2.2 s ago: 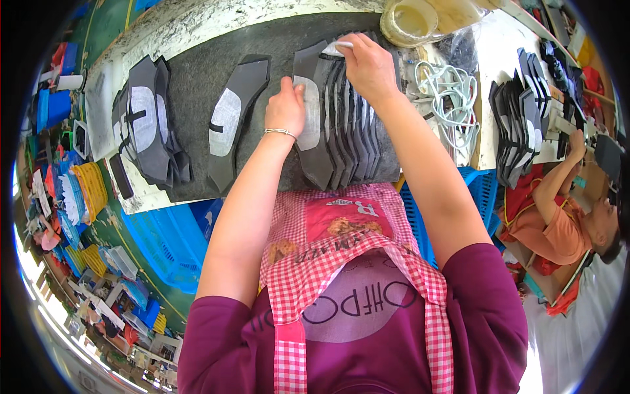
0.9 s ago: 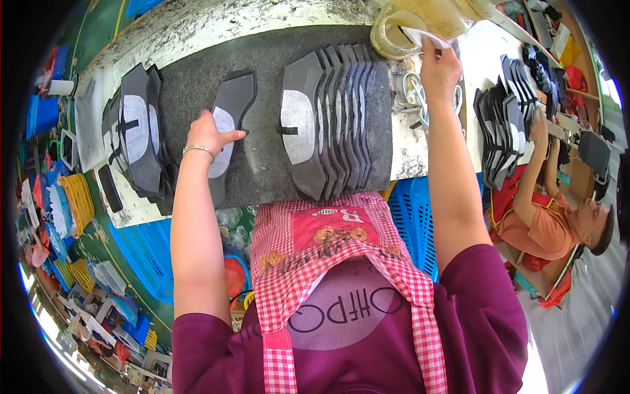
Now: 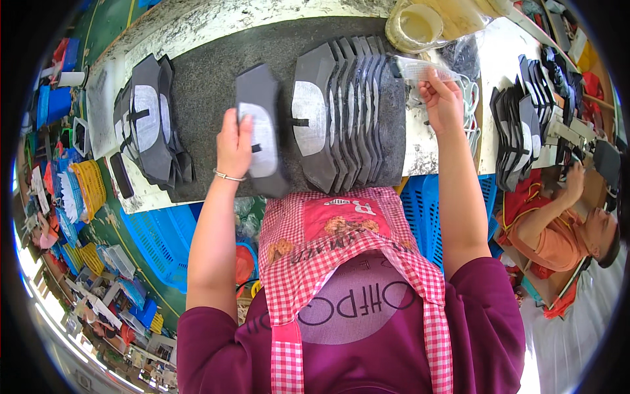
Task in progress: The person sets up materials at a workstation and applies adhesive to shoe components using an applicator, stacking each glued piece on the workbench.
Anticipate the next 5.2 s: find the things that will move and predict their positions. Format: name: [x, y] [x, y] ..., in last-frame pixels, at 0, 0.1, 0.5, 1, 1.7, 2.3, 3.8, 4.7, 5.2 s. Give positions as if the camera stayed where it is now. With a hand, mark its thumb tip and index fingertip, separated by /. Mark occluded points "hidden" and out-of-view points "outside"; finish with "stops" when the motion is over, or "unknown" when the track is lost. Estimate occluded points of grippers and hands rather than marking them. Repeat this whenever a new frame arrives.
white glue applicator: [423, 70] [407, 74] [333, 49] [339, 148] [365, 94] [433, 32] [325, 129] [327, 132] [433, 33]
dark shoe panel with white patch: [261, 133] [293, 129] [307, 121] [305, 121] [305, 121] [305, 121] hidden hidden hidden
dark shoe panel with white patch: hidden hidden hidden hidden hidden [202, 108] [298, 123] stops
dark shoe panel with white patch: hidden hidden hidden hidden hidden hidden [221, 90] [219, 83] [225, 123]
left hand: [249, 119]/[247, 117] [275, 108]/[276, 98] [295, 95]/[287, 85] [294, 95]/[285, 87] [166, 97]/[131, 91] [216, 103]/[189, 87] [288, 97]/[278, 95] [239, 72]/[213, 66] [217, 99]/[206, 107]
right hand: [433, 70]/[429, 71] [419, 72]/[415, 72] [339, 46]/[338, 41] [347, 156]/[341, 156] [372, 93]/[369, 95] [432, 33]/[433, 36] [333, 126]/[328, 126] [334, 136]/[328, 132] [438, 32]/[436, 34]

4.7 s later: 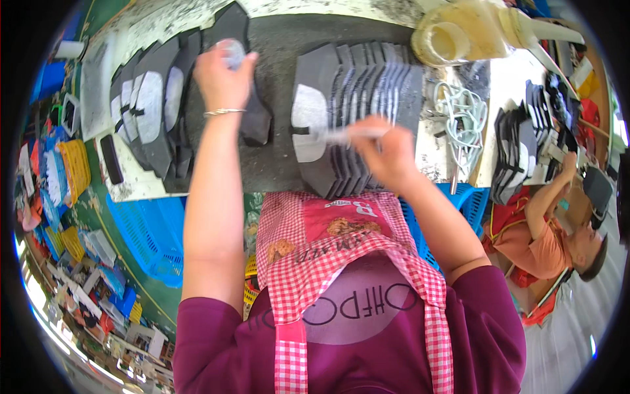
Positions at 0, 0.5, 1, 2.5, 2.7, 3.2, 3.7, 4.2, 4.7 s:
white glue applicator: [349, 134] [454, 50] [370, 66] [349, 108] [334, 113] [251, 150] [256, 142] [257, 153] [259, 147]
dark shoe panel with white patch: [236, 67] [234, 111] [304, 122] [283, 119] stops
bunch of dark shoe panels: hidden hidden [166, 106] [165, 104] [223, 95] [236, 86] stops
dark shoe panel with white patch: hidden hidden hidden hidden hidden [178, 119] [202, 98] [200, 126] [205, 112]
left hand: [258, 59]/[229, 48] [227, 85]/[212, 92] [291, 93]/[283, 91] [181, 103]/[145, 78] [237, 98]/[196, 71] [138, 117]/[148, 90] [220, 104]/[194, 77] [155, 137]/[146, 116] [109, 237]/[85, 185]
right hand: [355, 139]/[351, 134] [460, 49]/[456, 51] [379, 62]/[374, 63] [352, 111]/[351, 108] [338, 111]/[336, 108] [238, 131]/[225, 91] [242, 118]/[218, 81] [239, 134]/[221, 104] [237, 131]/[224, 92]

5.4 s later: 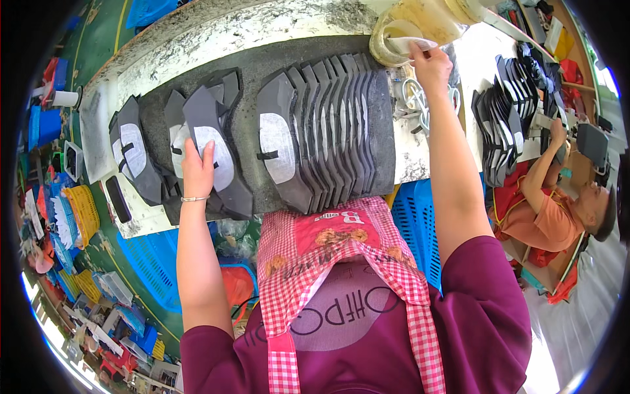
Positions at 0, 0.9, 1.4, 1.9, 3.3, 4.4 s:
white glue applicator: [411, 45] [290, 73] [303, 165] [288, 169] [415, 46] [296, 179]
dark shoe panel with white patch: [216, 156] [274, 144] [274, 142] [271, 143] [275, 143] hidden
dark shoe panel with white patch: hidden [186, 144] [186, 144] [186, 144] [218, 160] [265, 148]
left hand: [210, 142]/[202, 140] [262, 124]/[253, 116] [261, 124]/[252, 116] [254, 131]/[256, 117] [207, 138]/[206, 128] [253, 125]/[245, 117]
right hand: [413, 45]/[416, 47] [298, 68]/[299, 66] [307, 163]/[307, 160] [290, 163]/[296, 158] [427, 50]/[424, 50] [303, 178]/[302, 177]

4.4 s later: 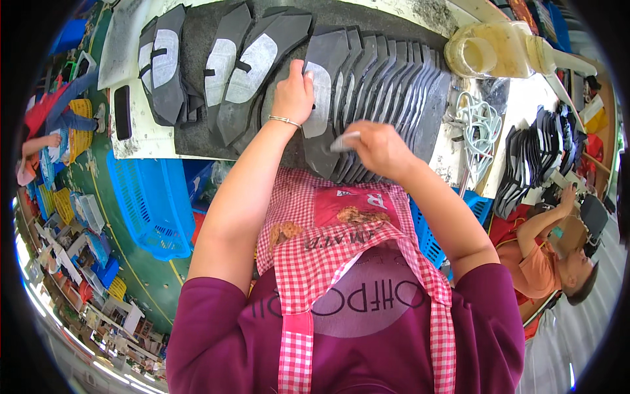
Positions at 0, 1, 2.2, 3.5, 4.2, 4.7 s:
white glue applicator: [345, 142] [488, 65] [323, 51] [333, 140] [487, 69] [484, 69]
bunch of dark shoe panels: [254, 71] [238, 62] hidden hidden hidden hidden
dark shoe panel with white patch: hidden hidden [204, 120] [310, 103] [301, 106] [301, 106]
dark shoe panel with white patch: hidden hidden [258, 81] [258, 81] [254, 79] [252, 104]
left hand: [310, 74]/[302, 64] [236, 63]/[226, 45] [189, 92]/[213, 80] [296, 75]/[288, 66] [261, 83]/[233, 60] [238, 84]/[236, 84]
right hand: [352, 144]/[351, 142] [491, 65]/[492, 70] [328, 39]/[310, 38] [341, 135]/[335, 136] [489, 72]/[487, 72] [489, 76]/[487, 74]

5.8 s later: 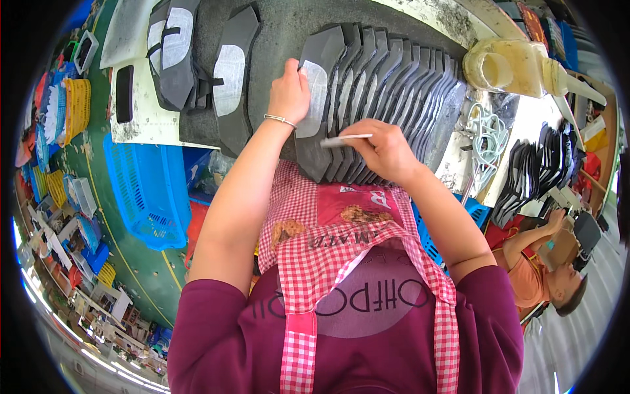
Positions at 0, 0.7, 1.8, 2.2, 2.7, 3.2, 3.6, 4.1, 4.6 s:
white glue applicator: [345, 140] [451, 79] [342, 47] [326, 153] [320, 72] [341, 95] [331, 86] [241, 90] [497, 86]
dark shoe panel with white patch: [233, 81] [230, 80] [304, 103] [308, 105] [302, 102] [306, 108] stops
dark shoe panel with white patch: hidden hidden hidden hidden hidden hidden hidden [105, 98] [254, 122]
pile of dark shoe panels: [177, 51] [177, 51] [177, 51] [177, 51] [177, 51] [182, 38] [208, 54] [211, 59] [211, 59]
left hand: [303, 69]/[296, 64] [240, 72]/[212, 55] [292, 75]/[288, 71] [296, 80]/[290, 75] [295, 72]/[284, 75] [206, 43]/[173, 28] [228, 74]/[201, 39] [124, 83]/[145, 41] [265, 94]/[254, 96]
right hand: [352, 139]/[350, 139] [453, 88]/[451, 84] [351, 46]/[352, 47] [339, 152]/[328, 152] [324, 72]/[331, 71] [344, 96]/[346, 96] [330, 89]/[333, 91] [239, 81]/[218, 55] [498, 87]/[495, 82]

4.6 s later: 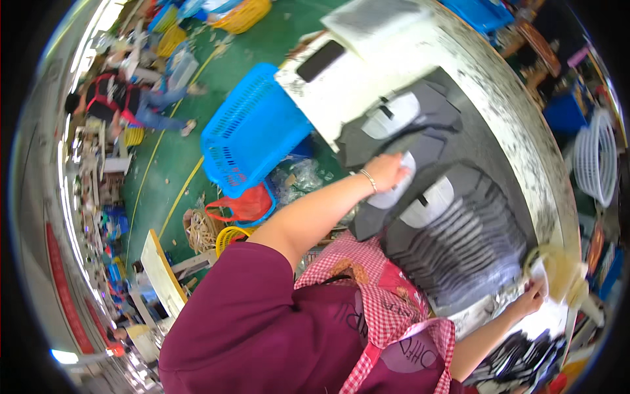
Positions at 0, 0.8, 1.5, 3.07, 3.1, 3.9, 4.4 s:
white glue applicator: [538, 276] [540, 272] [471, 182] [429, 151] [442, 154] [539, 271] [473, 185]
dark shoe panel with white patch: [396, 183] [434, 203] [428, 197] [424, 198] [424, 198] [424, 198] hidden
dark shoe panel with white patch: [396, 118] [396, 118] [396, 118] [346, 101] [338, 109] [387, 163] [416, 186]
left hand: [408, 169]/[397, 162] [424, 172]/[430, 164] [427, 172]/[425, 163] [331, 79]/[363, 69] [306, 75]/[354, 69] [384, 132]/[386, 131] [420, 164]/[419, 154]
right hand: [539, 277]/[539, 272] [542, 278]/[541, 276] [476, 184]/[475, 180] [436, 151]/[440, 139] [447, 156]/[449, 146] [540, 275]/[539, 273] [477, 186]/[473, 185]

